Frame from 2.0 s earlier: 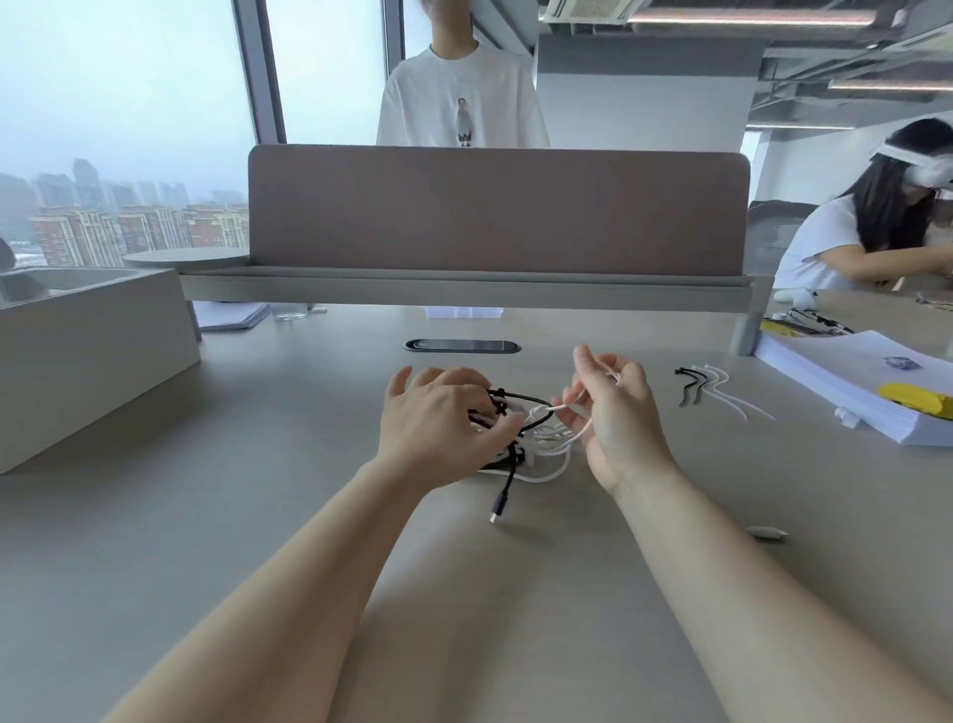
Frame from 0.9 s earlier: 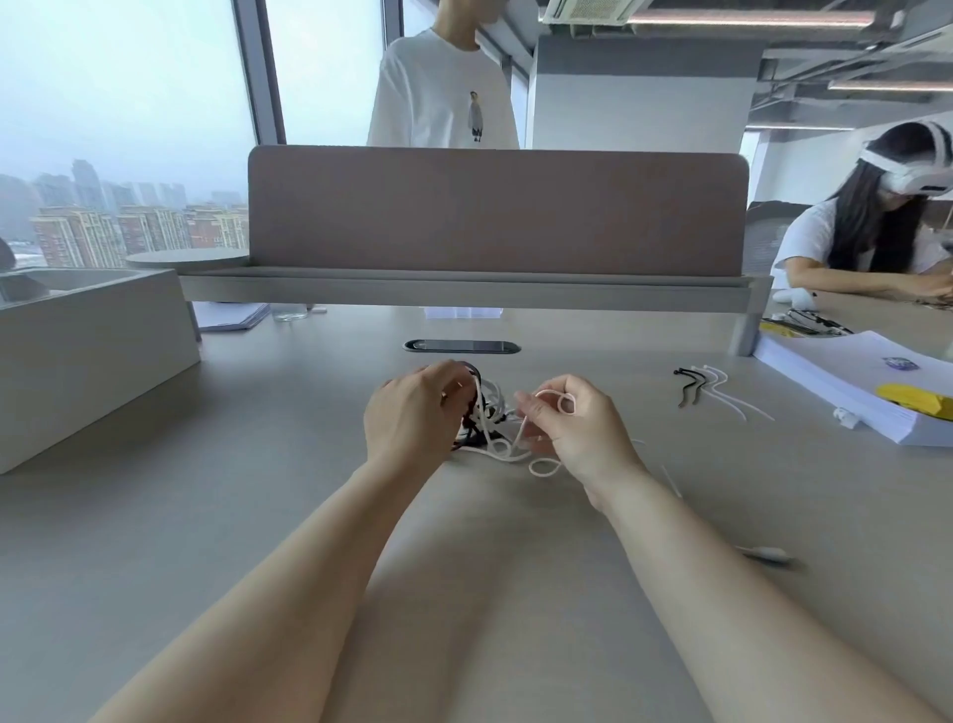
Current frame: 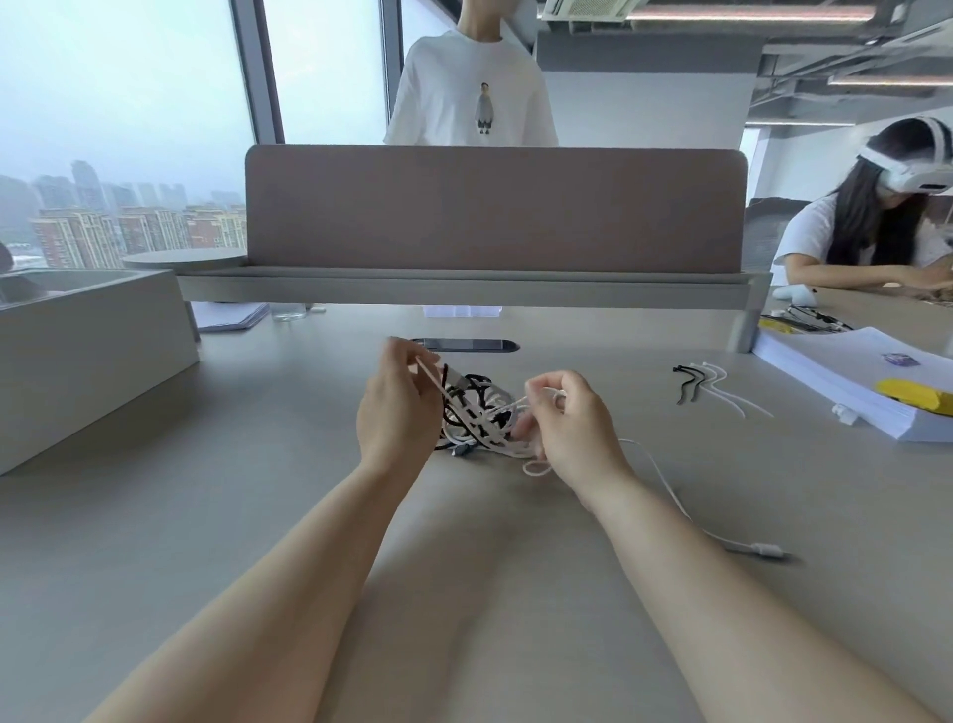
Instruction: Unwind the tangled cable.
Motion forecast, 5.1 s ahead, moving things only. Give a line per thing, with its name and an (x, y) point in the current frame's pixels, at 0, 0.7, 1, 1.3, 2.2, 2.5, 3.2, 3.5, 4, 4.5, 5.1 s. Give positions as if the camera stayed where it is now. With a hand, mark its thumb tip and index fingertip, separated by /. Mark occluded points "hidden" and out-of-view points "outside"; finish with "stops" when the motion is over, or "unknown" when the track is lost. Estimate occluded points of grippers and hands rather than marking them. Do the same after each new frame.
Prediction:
white USB cable: (524, 410) (538, 403) (510, 400) (508, 398) (534, 390) (520, 384) (527, 384) (526, 395) (519, 395) (521, 418) (512, 410)
tangled bundle of black and white cables: (479, 416) (491, 421) (480, 422) (479, 422) (505, 431) (505, 430) (503, 425) (499, 425) (479, 425) (487, 423) (490, 424)
left hand: (414, 368)/(427, 358) (482, 359)/(479, 385) (461, 339)/(474, 356) (453, 338)/(470, 352) (523, 374)/(535, 404) (500, 374)/(517, 410) (478, 354)/(496, 343) (474, 358)/(496, 359) (461, 359)/(480, 366) (471, 367)/(468, 367) (484, 381)/(497, 372)
right hand: (529, 383)/(527, 389) (557, 369)/(560, 374) (507, 391)/(520, 393) (516, 384)/(514, 394) (527, 369)/(530, 392) (506, 383)/(513, 386) (545, 361)/(548, 400) (542, 365)/(546, 397) (530, 373)/(488, 395) (527, 403)/(522, 378) (501, 406)/(505, 416)

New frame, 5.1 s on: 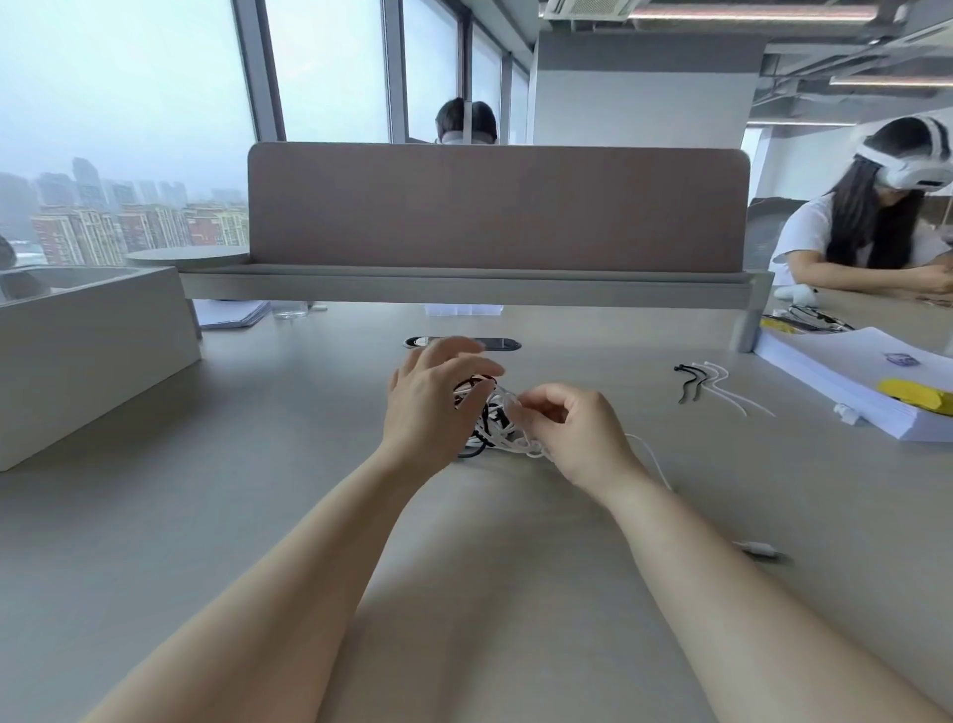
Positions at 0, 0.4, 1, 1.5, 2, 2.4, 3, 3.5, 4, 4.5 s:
white USB cable: (515, 408) (512, 400) (513, 395) (529, 397) (533, 377) (534, 379) (518, 352) (528, 352) (493, 385) (495, 379)
tangled bundle of black and white cables: (493, 422) (501, 432) (515, 434) (518, 432) (507, 427) (497, 422) (490, 428) stops
left hand: (487, 379)/(500, 370) (508, 394)/(506, 392) (501, 390)/(513, 392) (508, 389)/(510, 393) (489, 372)/(491, 377) (477, 373)/(484, 380) (482, 367)/(477, 382) (470, 372)/(466, 386) (471, 360)/(465, 371) (480, 353)/(477, 368)
right hand: (504, 404)/(508, 414) (513, 394)/(504, 400) (510, 400)/(516, 399) (535, 385)/(556, 401) (545, 357)/(560, 379) (571, 353)/(586, 389) (498, 406)/(507, 406) (563, 333)/(551, 350) (479, 408)/(510, 407) (498, 397)/(509, 411)

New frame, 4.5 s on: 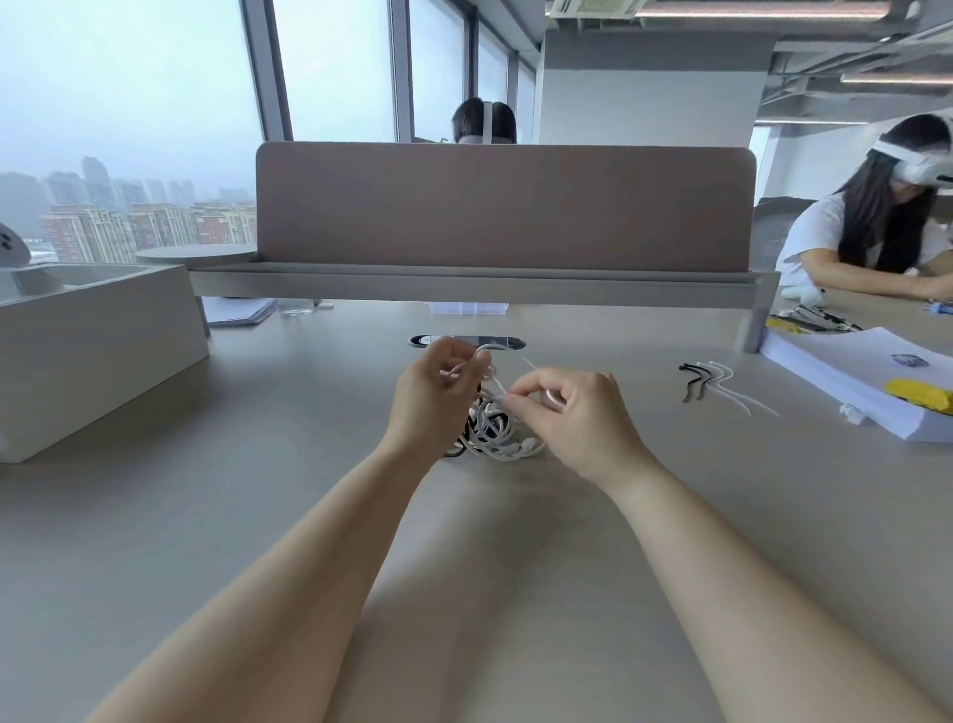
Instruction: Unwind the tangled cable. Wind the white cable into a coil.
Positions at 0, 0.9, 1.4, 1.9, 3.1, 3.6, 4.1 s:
white USB cable: (499, 376) (529, 355) (491, 382) (584, 512) (511, 387) (511, 319) (554, 376)
left hand: (484, 350)/(481, 365) (505, 329)/(534, 351) (331, 326)/(355, 327) (506, 342)/(506, 374) (452, 346)/(455, 353) (423, 345)/(428, 350) (503, 351)/(512, 365)
right hand: (502, 394)/(512, 408) (527, 358)/(524, 363) (534, 382)/(556, 393) (578, 359)/(586, 385) (529, 415)/(540, 415) (592, 326)/(590, 331) (639, 410)/(629, 399)

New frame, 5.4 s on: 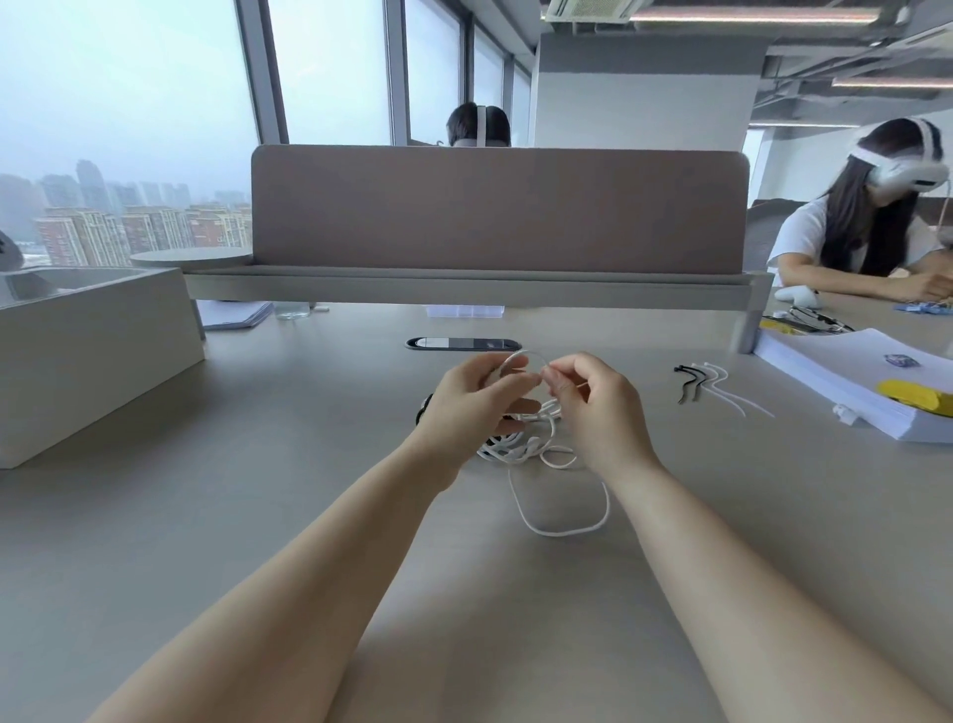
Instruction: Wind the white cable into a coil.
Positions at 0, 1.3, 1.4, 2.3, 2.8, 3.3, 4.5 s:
white USB cable: (543, 447) (523, 380) (526, 376) (527, 397) (517, 372) (500, 374) (473, 402)
left hand: (528, 373)/(532, 362) (501, 362)/(527, 363) (510, 365)/(536, 366) (521, 387)/(546, 402) (490, 356)/(509, 382) (484, 342)/(511, 365) (444, 324)/(460, 351)
right hand: (547, 367)/(544, 381) (522, 372)/(529, 376) (532, 364)/(536, 366) (535, 377)/(526, 370) (536, 357)/(530, 370) (497, 382)/(498, 405) (477, 422)/(494, 452)

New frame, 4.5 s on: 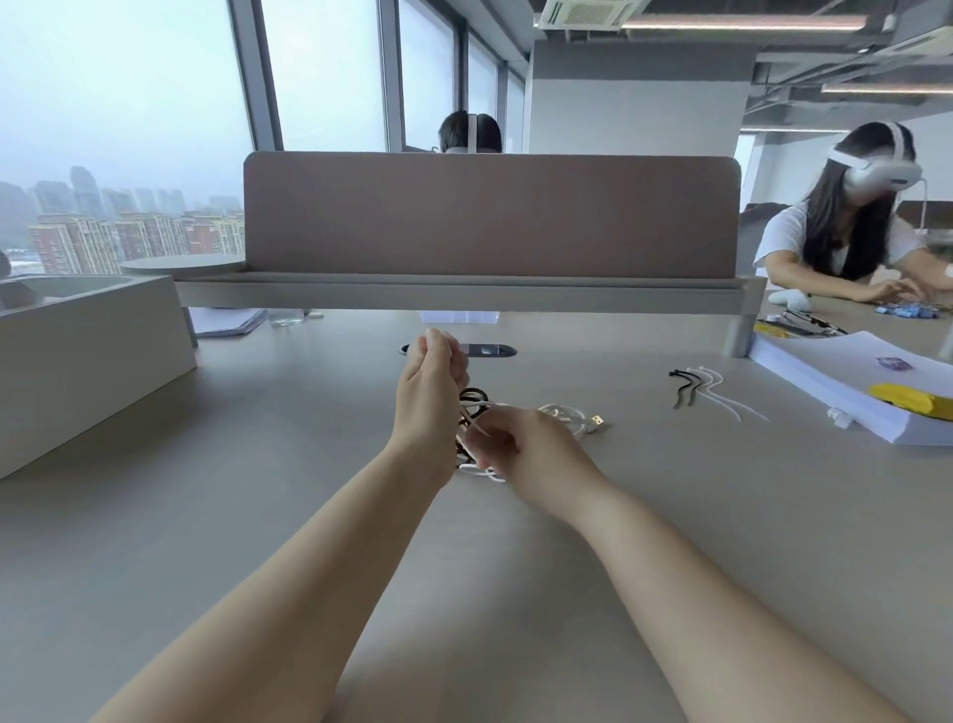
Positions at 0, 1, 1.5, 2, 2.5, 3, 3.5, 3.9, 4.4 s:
white USB cable: (466, 410) (531, 403) (493, 369) (462, 382) (507, 389) (530, 388) (469, 378) (453, 417) (532, 388)
left hand: (437, 331)/(453, 359) (522, 383)/(514, 410) (476, 347)/(498, 372) (446, 335)/(460, 360) (497, 371)/(497, 390) (521, 376)/(520, 401) (447, 346)/(471, 361) (434, 350)/(451, 362) (521, 391)/(531, 412)
right hand: (471, 430)/(488, 460) (524, 358)/(538, 380) (500, 371)/(505, 388) (486, 417)/(496, 452) (512, 370)/(518, 380) (532, 362)/(536, 369) (482, 413)/(488, 429) (465, 429)/(483, 459) (539, 354)/(547, 383)

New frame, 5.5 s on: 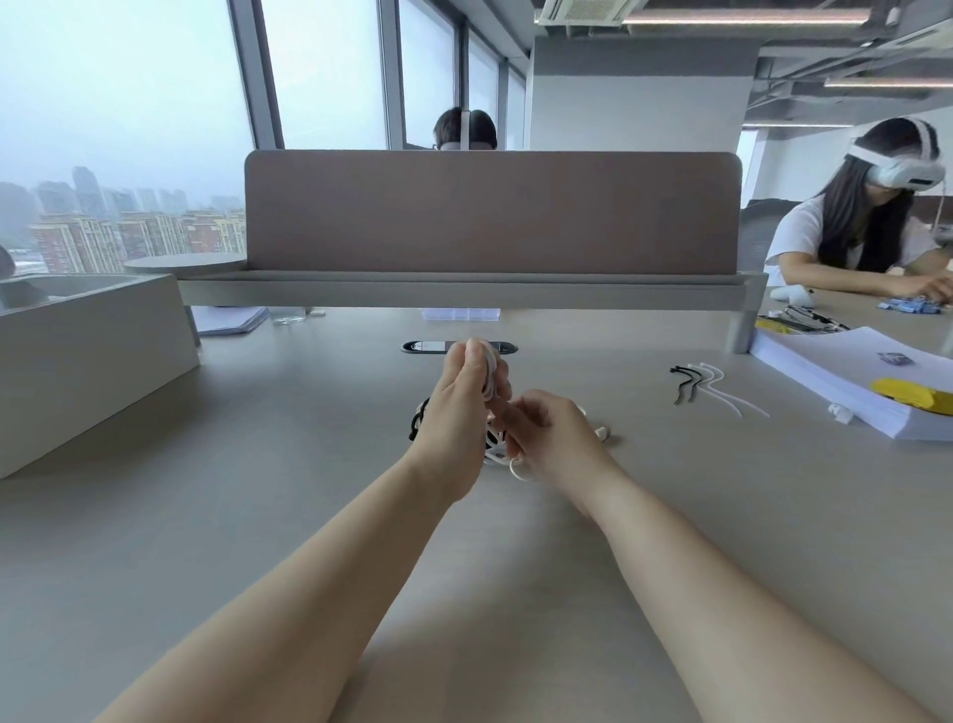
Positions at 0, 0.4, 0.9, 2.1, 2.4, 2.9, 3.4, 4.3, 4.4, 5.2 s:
white USB cable: (490, 373) (457, 397) (514, 385) (490, 378) (477, 375) (475, 394) (525, 408) (504, 380) (498, 380) (482, 396)
left hand: (476, 344)/(494, 377) (435, 339)/(448, 365) (513, 370)/(519, 400) (474, 340)/(491, 371) (456, 335)/(472, 365) (466, 347)/(477, 368) (533, 386)/(537, 416) (486, 352)/(506, 369) (479, 349)/(495, 369) (464, 345)/(484, 358)
right hand: (487, 392)/(500, 431) (482, 411)/(477, 423) (516, 360)/(523, 354) (476, 408)/(490, 433) (463, 411)/(488, 443) (483, 390)/(502, 411) (523, 357)/(531, 388) (514, 368)/(516, 375) (504, 373)/(506, 379) (488, 400)/(500, 390)

